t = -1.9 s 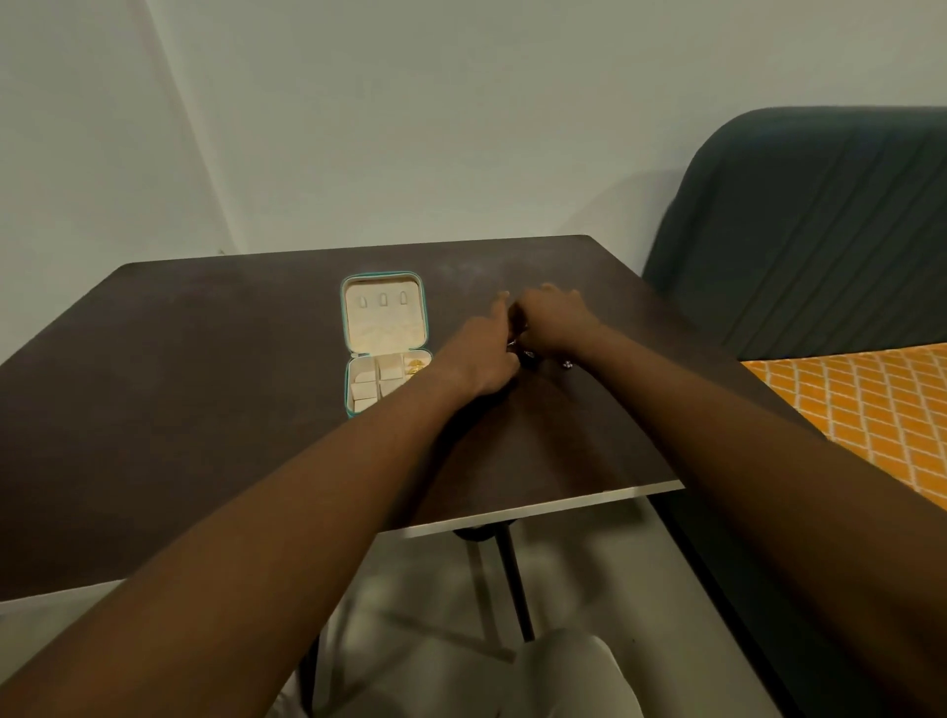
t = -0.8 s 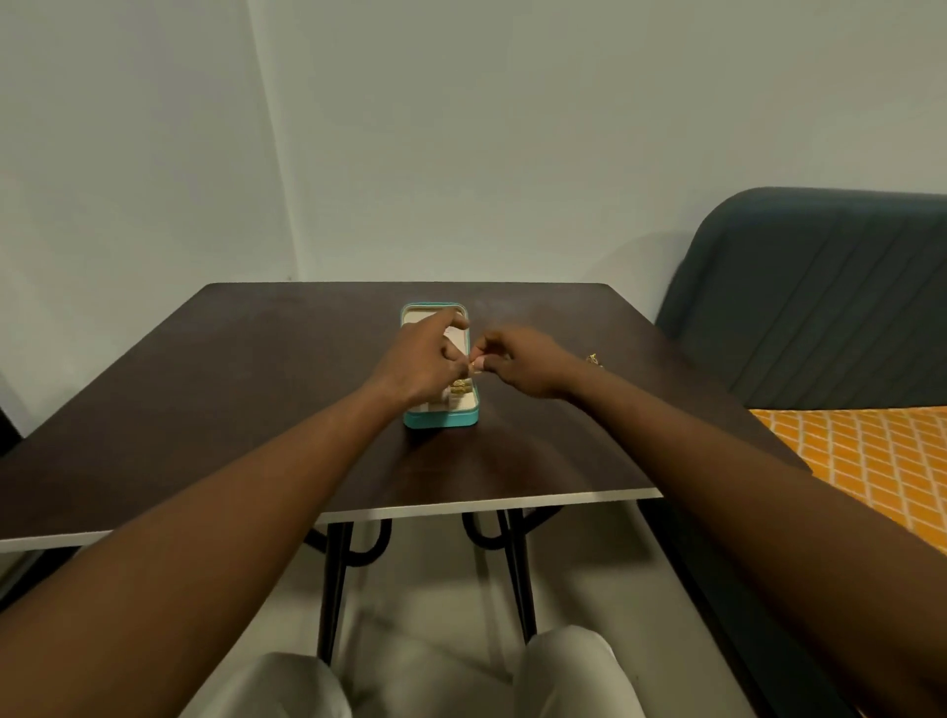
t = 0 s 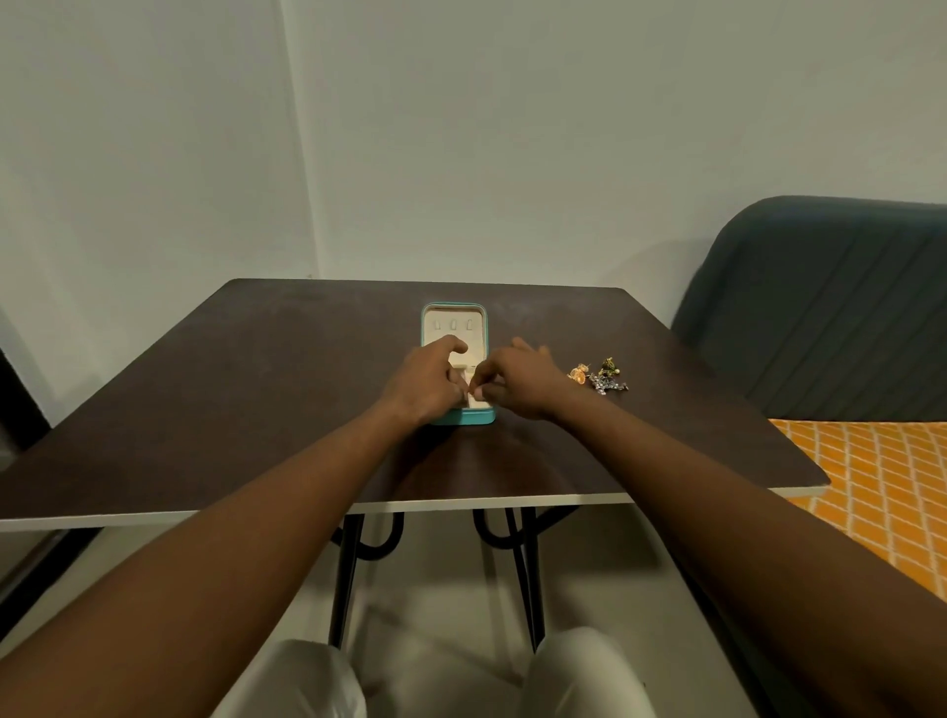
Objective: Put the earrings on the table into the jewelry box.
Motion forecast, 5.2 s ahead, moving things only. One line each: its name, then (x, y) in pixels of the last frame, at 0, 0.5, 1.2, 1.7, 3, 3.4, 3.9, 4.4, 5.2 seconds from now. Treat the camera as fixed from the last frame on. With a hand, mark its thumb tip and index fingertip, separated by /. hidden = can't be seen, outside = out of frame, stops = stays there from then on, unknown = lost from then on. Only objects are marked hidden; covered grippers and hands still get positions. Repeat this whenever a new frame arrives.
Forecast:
rose-gold earring: (577, 376) (577, 376) (577, 376) (579, 375) (481, 354) (457, 365) (443, 379) (433, 395) (434, 402)
left hand: (460, 391)/(463, 348) (463, 389)/(462, 347) (550, 355)/(545, 311) (563, 382)/(564, 339) (469, 352)/(473, 312) (450, 359)/(454, 347) (440, 368)/(441, 361) (432, 376)/(430, 381) (432, 388)/(425, 384)
right hand: (477, 385)/(470, 384) (483, 385)/(475, 382) (590, 332)/(583, 325) (594, 379)/(584, 376) (491, 366)/(486, 354) (468, 381)/(463, 363) (456, 384)/(448, 376) (438, 393)/(437, 386) (442, 395)/(454, 392)

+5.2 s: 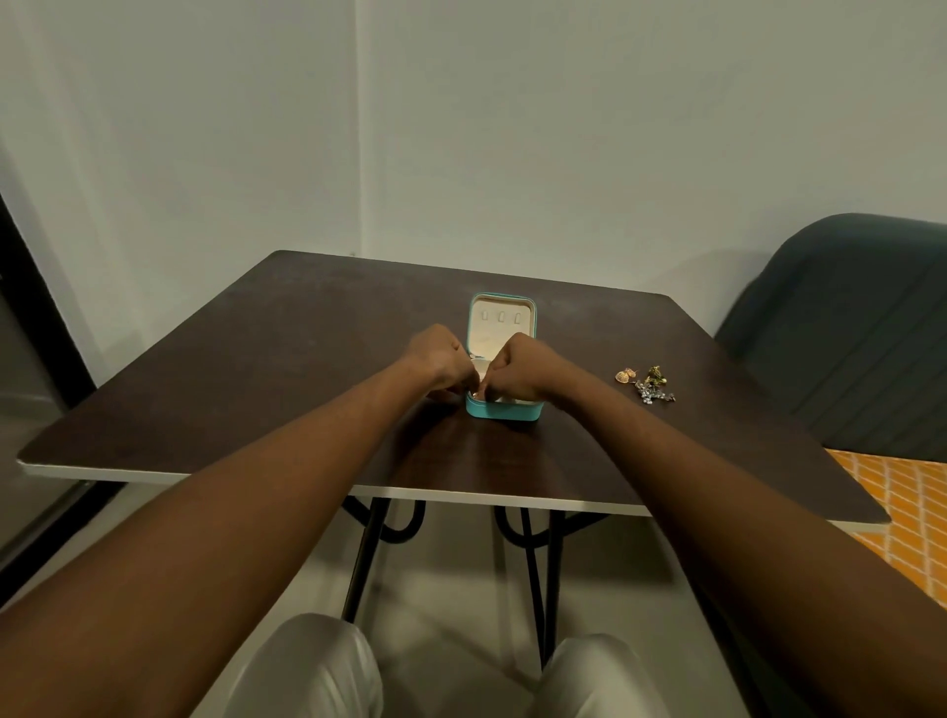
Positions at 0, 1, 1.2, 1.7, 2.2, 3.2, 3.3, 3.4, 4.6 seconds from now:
rose-gold earring: (626, 376) (626, 376) (626, 376) (619, 371) (611, 360) (498, 375) (495, 379) (496, 381) (483, 392)
left hand: (478, 380)/(470, 375) (591, 368)/(599, 368) (606, 379)/(606, 365) (623, 381)/(616, 378) (615, 367)/(610, 361) (491, 369)/(494, 361) (487, 366)/(490, 365) (488, 373)/(484, 371) (479, 379)/(464, 380)
right hand: (487, 388)/(498, 386) (652, 365)/(639, 358) (630, 374)/(631, 363) (625, 373)/(620, 374) (624, 353)/(622, 360) (512, 371)/(502, 373) (510, 371)/(502, 371) (513, 368)/(500, 369) (489, 386)/(489, 380)

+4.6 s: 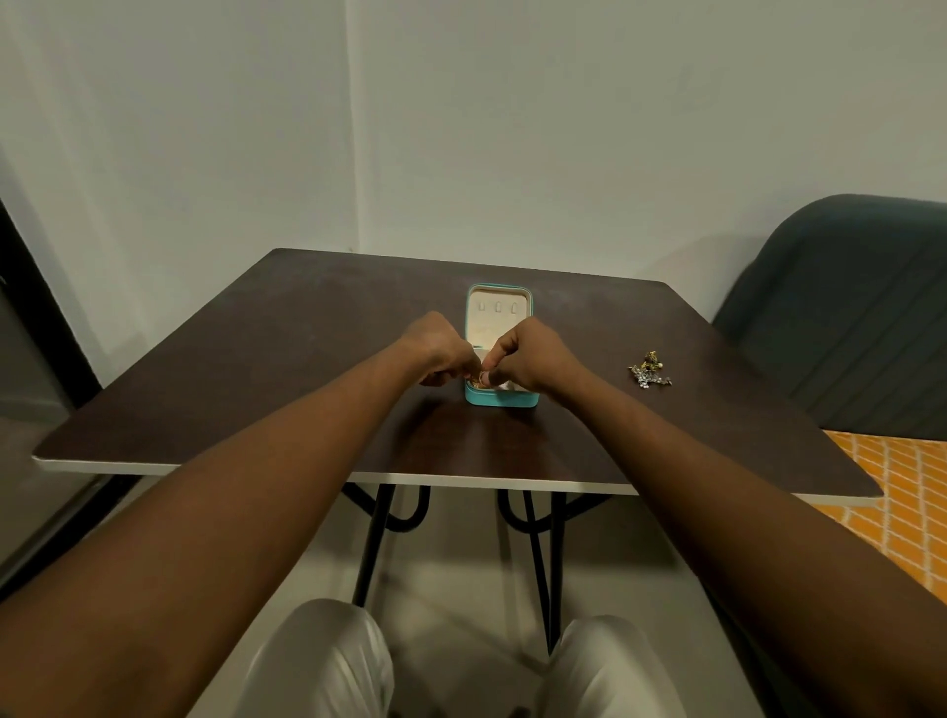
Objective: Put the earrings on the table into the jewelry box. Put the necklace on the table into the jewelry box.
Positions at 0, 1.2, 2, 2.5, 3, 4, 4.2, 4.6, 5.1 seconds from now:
silver flower earring: (642, 378) (642, 378) (642, 378) (641, 377) (643, 380) (641, 357) (630, 351) (635, 368) (651, 373)
left hand: (477, 367)/(462, 368) (559, 332)/(562, 333) (624, 373)/(633, 369) (634, 375)/(644, 370) (634, 376)/(640, 379) (633, 351)/(642, 336) (621, 366)/(627, 342) (626, 387)/(632, 360) (640, 389)/(643, 383)
right hand: (487, 373)/(487, 367) (600, 339)/(596, 340) (664, 386)/(646, 376) (649, 374)/(639, 361) (649, 375)/(645, 373) (648, 333)/(642, 345) (643, 335)/(635, 349) (650, 357)/(643, 367) (665, 364)/(661, 370)

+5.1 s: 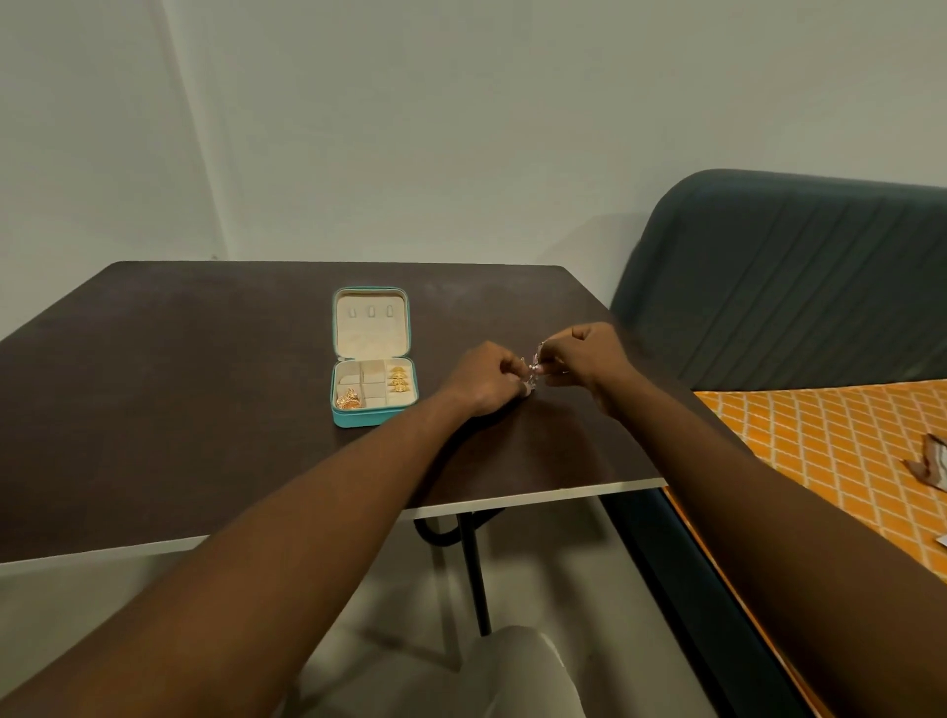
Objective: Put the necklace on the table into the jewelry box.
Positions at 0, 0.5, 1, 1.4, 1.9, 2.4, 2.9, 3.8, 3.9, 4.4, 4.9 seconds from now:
silver flower earring: (534, 369) (527, 376) (529, 376) (506, 364) (432, 351) (390, 354) (375, 371) (373, 390) stops
left hand: (528, 386)/(532, 379) (522, 382)/(525, 388) (538, 364)/(545, 349) (490, 358)/(499, 343) (425, 353)/(434, 334) (381, 352)/(391, 338) (366, 358)/(370, 355) (358, 384)/(352, 377) stops
right hand: (549, 358)/(546, 364) (558, 352)/(552, 353) (540, 353)/(540, 351) (509, 358)/(502, 355) (441, 371)/(438, 353) (404, 355)/(396, 352) (389, 366)/(377, 369) (389, 372)/(382, 379) (383, 374)/(382, 378) (384, 381)/(394, 371) (377, 379)/(382, 380)

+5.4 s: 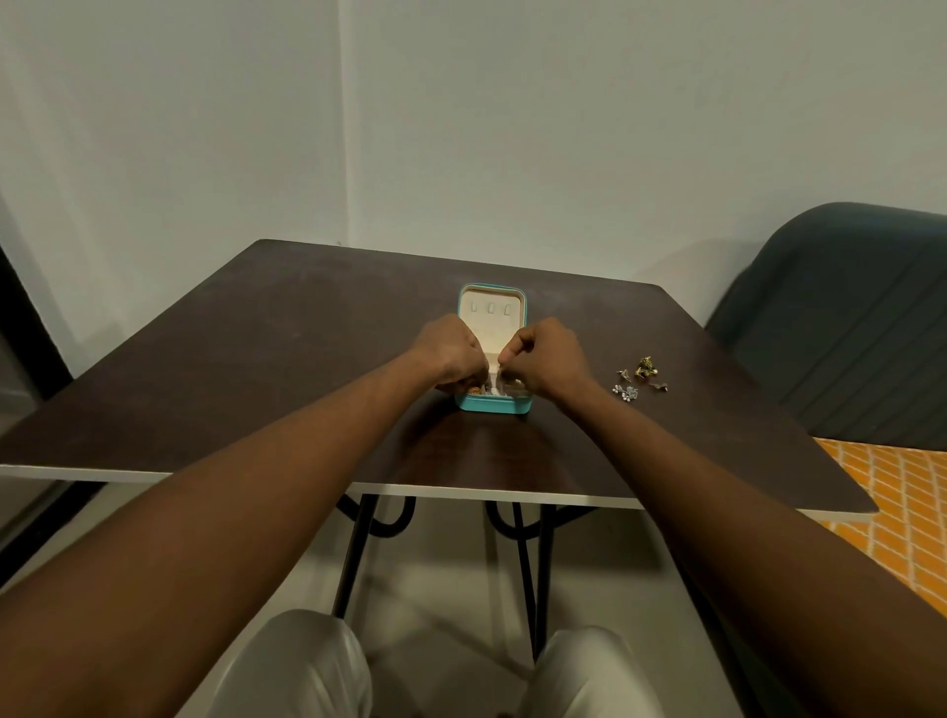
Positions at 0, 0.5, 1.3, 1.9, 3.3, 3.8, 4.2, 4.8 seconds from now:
silver flower earring: (626, 392) (627, 393) (628, 394) (637, 359) (494, 383) stops
left hand: (487, 371)/(477, 366) (537, 335)/(536, 342) (623, 394)/(628, 394) (636, 366)/(631, 357) (487, 380)/(480, 373) (483, 363)/(472, 363) (484, 375)/(478, 373) (485, 374)/(479, 373)
right hand: (508, 364)/(505, 366) (557, 341)/(552, 345) (637, 391)/(626, 388) (640, 344)/(637, 355) (503, 367)/(500, 370) (500, 378)/(503, 375) (503, 368)/(500, 372) (507, 381)/(513, 384)

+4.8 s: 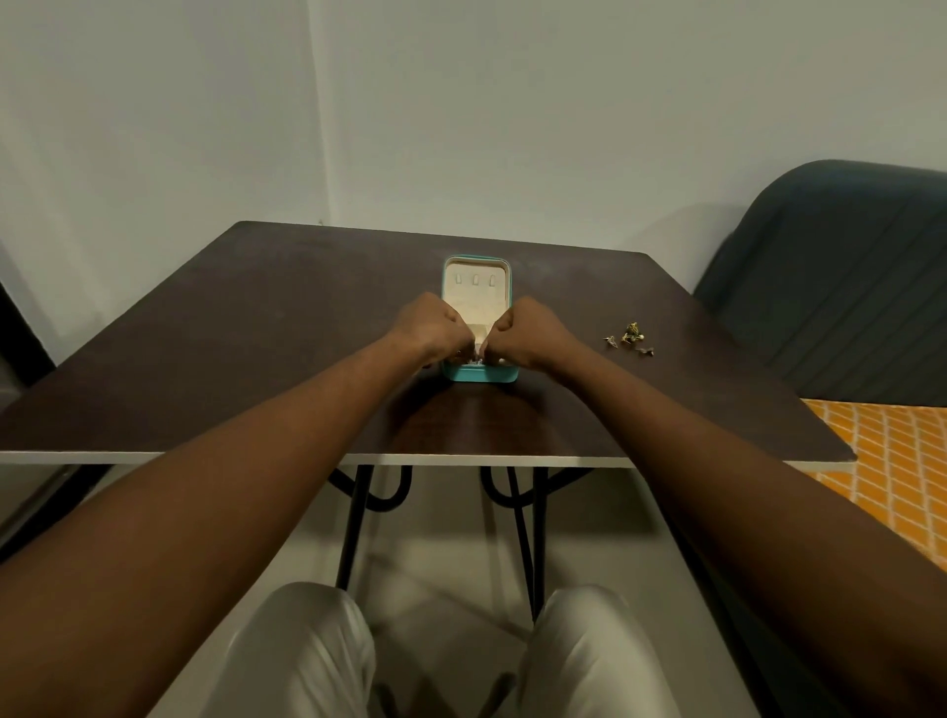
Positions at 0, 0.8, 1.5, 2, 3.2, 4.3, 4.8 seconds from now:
small silver stud earring: (611, 342) (611, 342) (605, 342) (605, 342) (498, 303) (463, 335) hidden
left hand: (470, 343)/(464, 343) (593, 336)/(587, 319) (595, 354)/(599, 353) (600, 352)/(605, 352) (495, 302)/(498, 302) (453, 325)/(462, 316) (542, 316)/(548, 305)
right hand: (492, 349)/(499, 353) (642, 336)/(629, 331) (614, 343)/(615, 351) (610, 344)/(614, 353) (513, 299)/(504, 299) (495, 310)/(496, 309) (659, 331)/(649, 330)

